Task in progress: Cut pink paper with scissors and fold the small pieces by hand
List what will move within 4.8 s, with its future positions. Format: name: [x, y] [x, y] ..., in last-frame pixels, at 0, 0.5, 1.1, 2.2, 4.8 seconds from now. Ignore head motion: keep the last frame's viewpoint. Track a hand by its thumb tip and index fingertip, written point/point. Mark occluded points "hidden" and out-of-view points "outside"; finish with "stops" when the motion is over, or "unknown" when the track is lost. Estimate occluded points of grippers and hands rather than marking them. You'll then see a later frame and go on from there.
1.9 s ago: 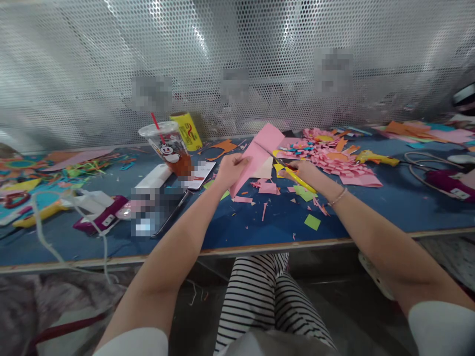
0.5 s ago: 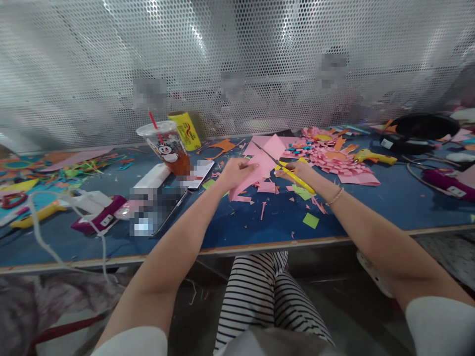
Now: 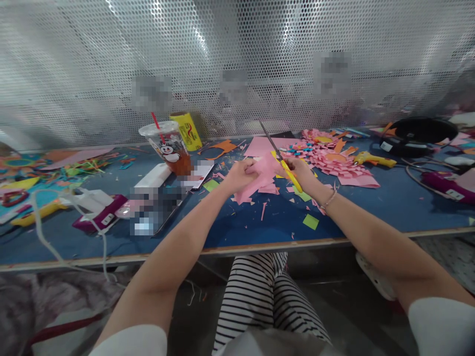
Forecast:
yellow-handled scissors: [281, 161] [300, 155] [297, 154] [280, 167] hidden
pink paper strip: [259, 171] [268, 160] [253, 142] [259, 139] [264, 150]
left hand: [258, 174]/[256, 175] [258, 169]/[254, 165] [245, 154]/[242, 154] [248, 154]/[248, 153] [255, 160]/[251, 165]
right hand: [274, 171]/[284, 171] [287, 156]/[294, 158] [286, 158]/[297, 158] [273, 171]/[278, 174] unknown

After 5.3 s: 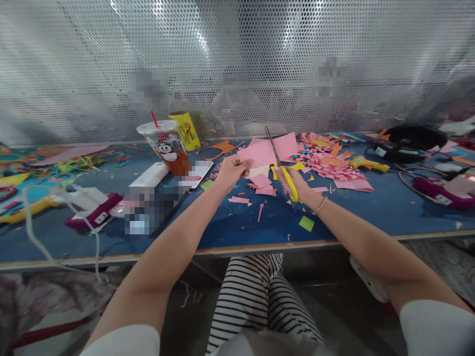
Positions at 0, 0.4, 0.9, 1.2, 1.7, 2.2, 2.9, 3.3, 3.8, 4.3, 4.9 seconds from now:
pink paper strip: [261, 152] [246, 151] [236, 166] [239, 166] [235, 167] stops
small pink paper piece: hidden [293, 180] [293, 180] [293, 180] [290, 171] [268, 171] [268, 164] [265, 168] [265, 171] [263, 173] [261, 172]
left hand: [255, 161]/[249, 167] [244, 160]/[242, 159] [241, 169]/[238, 167] [247, 173]/[242, 162] [261, 183]/[264, 177] [265, 175]/[262, 172] [268, 174]/[262, 173] [264, 170]/[260, 172] [264, 171]/[261, 177] [260, 168]/[259, 172] [257, 165]/[257, 170]

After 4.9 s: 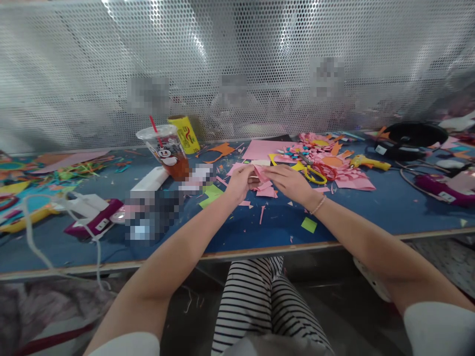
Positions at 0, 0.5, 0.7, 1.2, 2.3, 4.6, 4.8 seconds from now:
yellow-handled scissors: [310, 172] [310, 172] [310, 172] [310, 172] [310, 172] hidden [273, 174]
small pink paper piece: [261, 174] [261, 171] [262, 174] [265, 174] [266, 175] [253, 164] [253, 165]
left hand: [257, 167]/[258, 172] [255, 165]/[257, 170] [256, 167]/[258, 170] [263, 174]/[261, 173] [264, 173]/[262, 174] [252, 161]/[249, 160] [251, 161]/[248, 160]
right hand: [273, 180]/[260, 175] [272, 182]/[259, 176] [273, 182]/[259, 175] [273, 172]/[267, 164] [273, 171]/[272, 165] unknown

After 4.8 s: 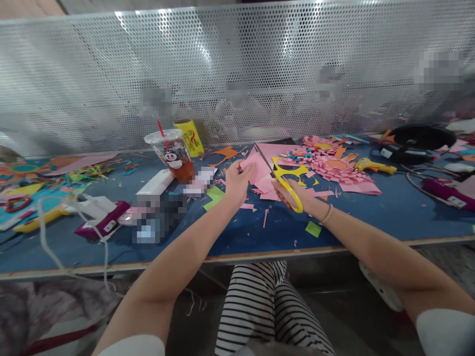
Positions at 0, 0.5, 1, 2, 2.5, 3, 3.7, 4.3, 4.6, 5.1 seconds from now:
yellow-handled scissors: [277, 177] [279, 178] [282, 171] [284, 178] [284, 179] [284, 178] [310, 179] stops
small pink paper piece: [257, 168] [259, 170] [253, 170] [256, 169] [256, 170] [255, 171] [263, 170] [270, 175] [273, 181] [268, 176]
left hand: [255, 165]/[252, 163] [258, 166]/[255, 165] [254, 166]/[252, 165] [259, 174]/[258, 169] [259, 174]/[259, 169] [261, 174]/[259, 169] [265, 173]/[264, 164] [269, 177]/[264, 176] [274, 184]/[271, 179] [266, 173]/[264, 175]
right hand: [269, 183]/[280, 194] [271, 181]/[279, 191] [275, 179]/[283, 183] [280, 185]/[287, 189] [280, 186]/[287, 189] [280, 184]/[292, 188] [278, 176]/[278, 171] [280, 175]/[275, 169] [278, 174]/[277, 164] [278, 175]/[273, 169]

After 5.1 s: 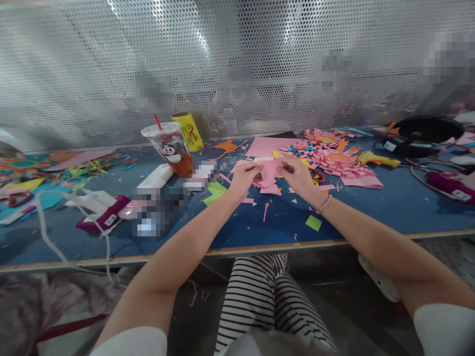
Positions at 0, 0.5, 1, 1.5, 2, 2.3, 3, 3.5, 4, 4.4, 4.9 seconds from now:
right hand: [278, 168]/[273, 162] [280, 170]/[268, 164] [276, 179]/[259, 171] [275, 181]/[260, 171] [274, 183]/[261, 174] [273, 184]/[260, 175] [270, 175]/[272, 176] [267, 178]/[272, 179] [269, 178]/[275, 179] stops

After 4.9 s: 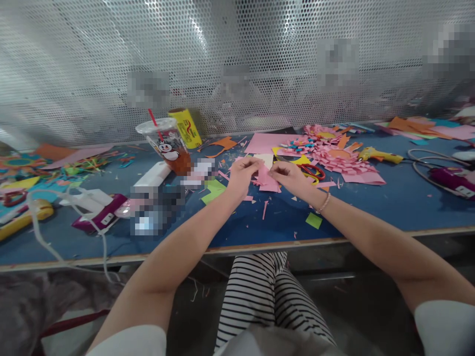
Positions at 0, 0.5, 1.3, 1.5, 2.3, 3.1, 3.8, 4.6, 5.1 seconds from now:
yellow-handled scissors: [308, 169] [308, 169] [308, 169] [308, 169] [308, 169] [308, 169] [300, 169] [302, 161] [281, 165]
small pink paper piece: [264, 174] [264, 172] [262, 172] [264, 174] [261, 165] [267, 164] [262, 172] [249, 156] [242, 151]
right hand: [270, 174]/[273, 178] [270, 174]/[275, 178] [268, 176]/[271, 176] [268, 176]/[270, 176] [275, 168]/[267, 164] [272, 169]/[275, 169] [292, 166]/[294, 166] [303, 167]/[304, 167] [272, 173]/[278, 173]

